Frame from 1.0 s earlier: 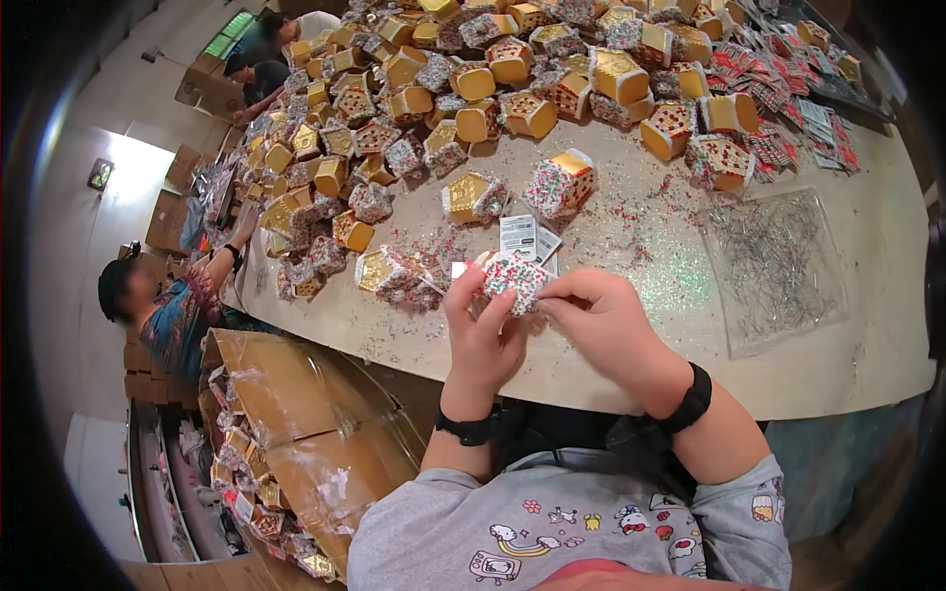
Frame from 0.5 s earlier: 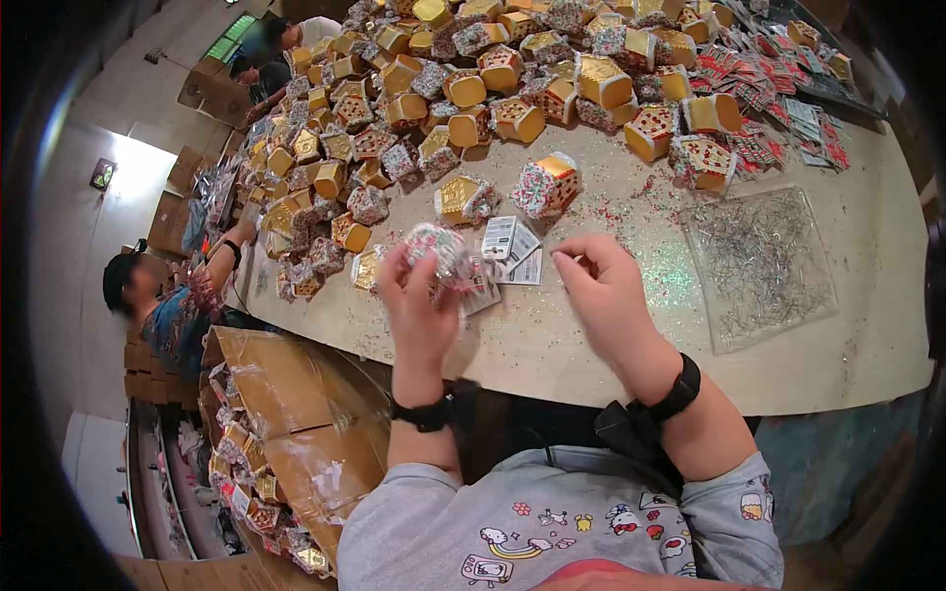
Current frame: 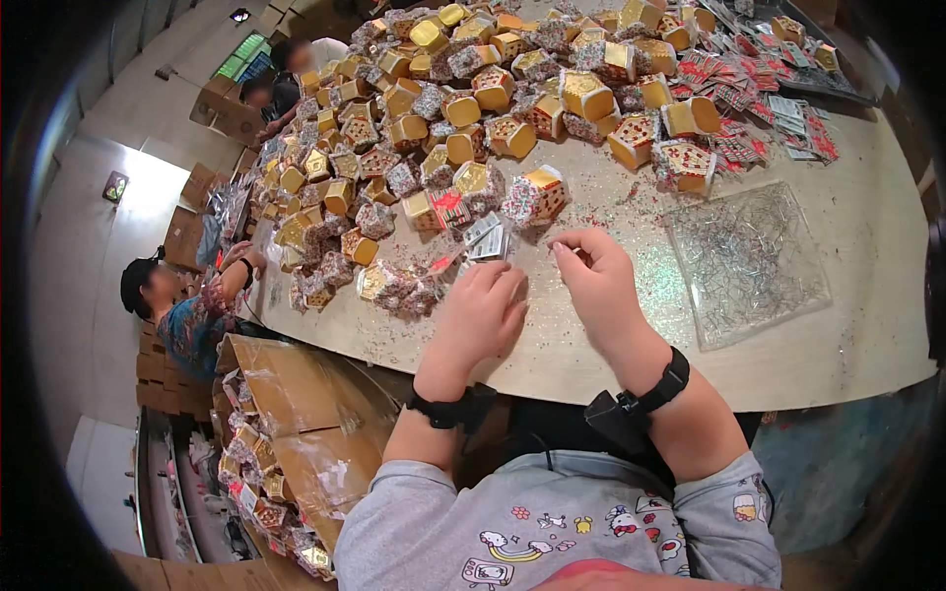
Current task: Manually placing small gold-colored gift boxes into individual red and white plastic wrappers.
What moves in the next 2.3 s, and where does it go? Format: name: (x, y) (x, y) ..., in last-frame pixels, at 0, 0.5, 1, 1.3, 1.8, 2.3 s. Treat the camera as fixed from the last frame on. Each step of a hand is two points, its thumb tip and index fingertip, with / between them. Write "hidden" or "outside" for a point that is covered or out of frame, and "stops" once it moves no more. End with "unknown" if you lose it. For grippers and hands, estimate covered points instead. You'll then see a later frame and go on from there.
left hand: (514, 304)/(520, 271) (514, 290)/(515, 274) (524, 305)/(521, 302) (524, 306)/(517, 297) (533, 304)/(523, 295) (521, 293)/(514, 291)
right hand: (558, 252)/(554, 249) (553, 252)/(549, 248) (552, 263)/(548, 258) (554, 264)/(552, 260) (554, 271)/(552, 270) (577, 267)/(569, 261)

